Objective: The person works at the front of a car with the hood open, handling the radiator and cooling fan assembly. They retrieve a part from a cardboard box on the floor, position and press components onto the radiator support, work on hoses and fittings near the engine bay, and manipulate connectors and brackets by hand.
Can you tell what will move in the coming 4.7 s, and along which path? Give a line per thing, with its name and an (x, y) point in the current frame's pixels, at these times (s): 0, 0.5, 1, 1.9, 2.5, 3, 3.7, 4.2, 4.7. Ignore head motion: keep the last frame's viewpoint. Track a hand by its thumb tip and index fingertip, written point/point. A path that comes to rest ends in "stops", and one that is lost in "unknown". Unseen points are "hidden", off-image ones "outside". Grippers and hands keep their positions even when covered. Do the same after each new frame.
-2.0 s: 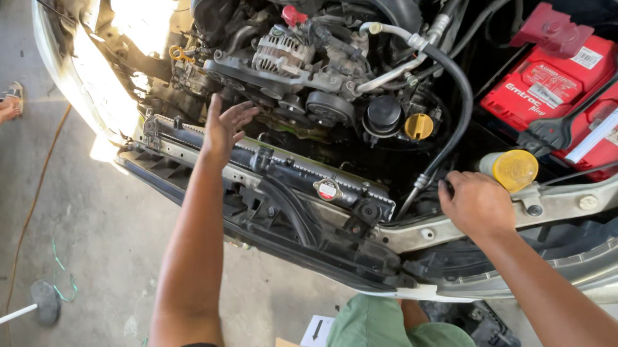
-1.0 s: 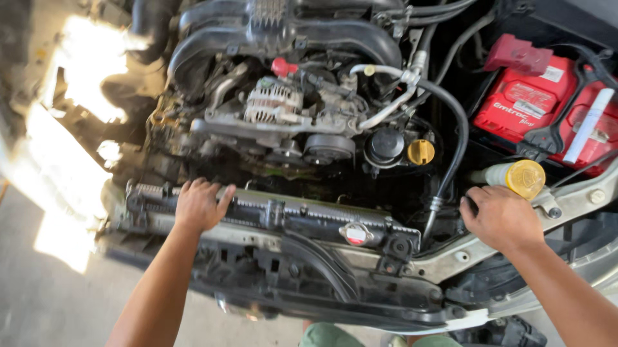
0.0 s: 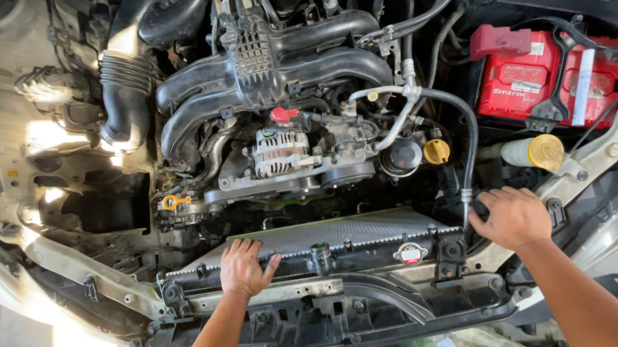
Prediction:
left hand: (280, 255)/(260, 245) (279, 257)/(258, 247) (278, 259)/(257, 249) (280, 258)/(258, 248) (279, 258)/(258, 249) (307, 183)/(299, 183) (346, 141)/(337, 139) (345, 143)/(339, 143) (341, 147)/(337, 144)

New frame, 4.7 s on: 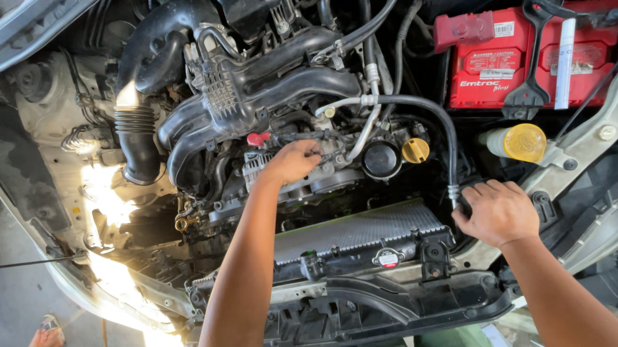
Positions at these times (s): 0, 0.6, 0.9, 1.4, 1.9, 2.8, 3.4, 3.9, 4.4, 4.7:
stubby black-handled screwdriver: (464, 207) (469, 210) (353, 167) (336, 158) (333, 156) (337, 153) stops
left hand: (319, 159)/(318, 155) (322, 160)/(319, 157) (321, 163)/(320, 158) (321, 159)/(313, 142) (321, 156)/(310, 141) (320, 157)/(307, 144) (321, 154)/(310, 148) (318, 154)/(318, 154) stops
right hand: (457, 208)/(472, 202) (450, 199)/(462, 194) (352, 174)/(348, 161) (334, 168)/(326, 154) (332, 164)/(321, 150) stops

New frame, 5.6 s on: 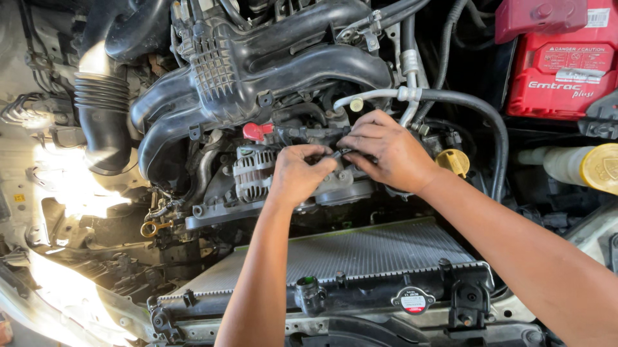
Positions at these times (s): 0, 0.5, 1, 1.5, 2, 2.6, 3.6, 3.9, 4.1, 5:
stubby black-handled screwdriver: (362, 156) (363, 151) (361, 148) (360, 147) (362, 142) (362, 143) (369, 130) (385, 121) (389, 119) (216, 215)
small black wire connector: (332, 155) (314, 152) (314, 150) (321, 147) (329, 149) (334, 141) (339, 157) (339, 157) (339, 157) hidden
left hand: (332, 161)/(330, 155) (318, 162)/(316, 150) (314, 158)/(311, 148) (320, 157)/(317, 148) (332, 157)/(332, 150) (328, 165)/(327, 158) (239, 287)/(227, 269) (240, 304)/(219, 279) (242, 304)/(221, 278) (253, 302)/(237, 275)
right hand: (349, 159)/(342, 143) (354, 163)/(345, 143) (348, 158)/(343, 141) (348, 154)/(345, 137) (350, 147)/(349, 130) (351, 149)/(349, 131) (365, 142)/(350, 126) (378, 137)/(365, 117) (384, 131)/(373, 115) (208, 207)/(205, 204)

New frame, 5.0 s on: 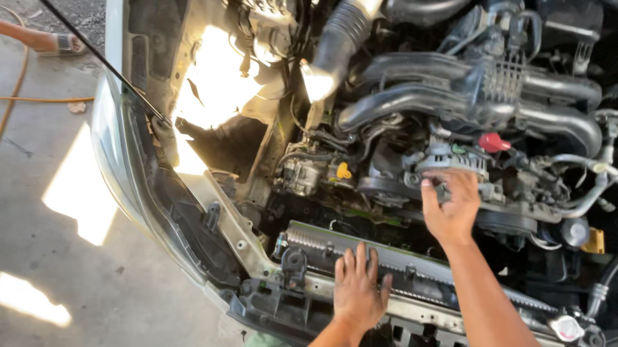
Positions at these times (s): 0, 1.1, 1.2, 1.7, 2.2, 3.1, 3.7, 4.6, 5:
stubby black-handled screwdriver: (441, 191) (422, 172) (422, 173) (419, 173) (417, 176) (418, 177) (420, 179) (413, 175) (421, 179)
black corrugated wiring harness with plug: (301, 156) (301, 156) (301, 156) (301, 156) (298, 165) (298, 161) (299, 169) (296, 165) (302, 170)
left hand: (389, 278)/(370, 248) (394, 280)/(373, 253) (393, 280)/(372, 253) (313, 192)/(308, 188) (282, 173)/(279, 168) (284, 169)/(278, 163) (283, 178)/(280, 168) (279, 156)/(283, 159) (288, 159)/(292, 162)
right hand: (432, 180)/(432, 177) (409, 164)/(421, 171) stops

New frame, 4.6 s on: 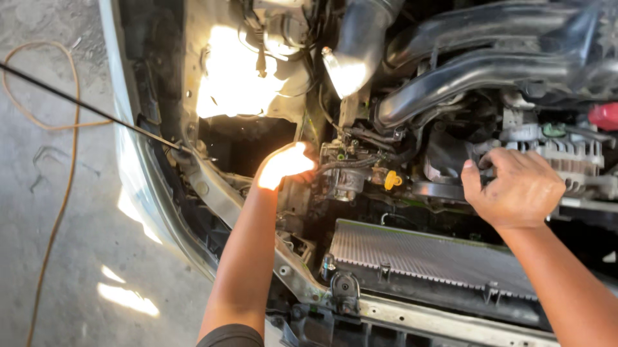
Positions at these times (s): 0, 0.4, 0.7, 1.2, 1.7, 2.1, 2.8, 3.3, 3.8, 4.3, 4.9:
stubby black-handled screwdriver: (487, 173) (499, 177) (426, 180) (337, 184) (336, 185) (335, 185) (329, 182) hidden hidden hidden hidden
left hand: (314, 159)/(319, 161) (324, 161)/(330, 162) (321, 165)/(327, 166) (322, 167)/(326, 169) (321, 168)/(326, 173) (317, 167)/(323, 172) (314, 164)/(321, 170) (311, 169)/(317, 167) (314, 167)/(318, 165) (313, 168)/(322, 162) (315, 171)/(322, 175)
right hand: (476, 163)/(491, 171) (477, 163)/(494, 172) (383, 208)/(390, 210) (326, 178)/(338, 177) (326, 178)/(337, 177) (325, 178)/(335, 177) (323, 178)/(334, 175) (323, 179)/(333, 175) (324, 180)/(329, 174) (327, 178)/(332, 172) (329, 176)/(334, 177)

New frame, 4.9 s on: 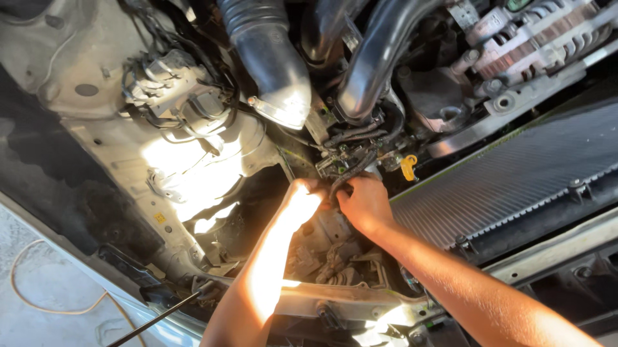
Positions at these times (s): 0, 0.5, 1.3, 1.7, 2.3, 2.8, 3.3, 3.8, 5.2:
black corrugated wiring harness with plug: (346, 176) (344, 178) (348, 177) (345, 178) (345, 176) (342, 186) (346, 174) (357, 184) (373, 186)
left hand: (324, 193)/(333, 192) (323, 192)/(332, 192) (332, 194)/(338, 192) (332, 193)/(337, 189) (330, 196)/(335, 190) (332, 191)/(331, 189) (334, 194)/(331, 185) (334, 209)/(341, 203) (341, 187)/(348, 180)
right hand: (340, 190)/(345, 187) (340, 190)/(343, 187) (341, 192)/(343, 185) (341, 190)/(342, 185) (351, 191)/(344, 189) (358, 214)/(365, 202) (346, 206)/(352, 186) (356, 204)/(353, 196) (377, 201)/(370, 200)

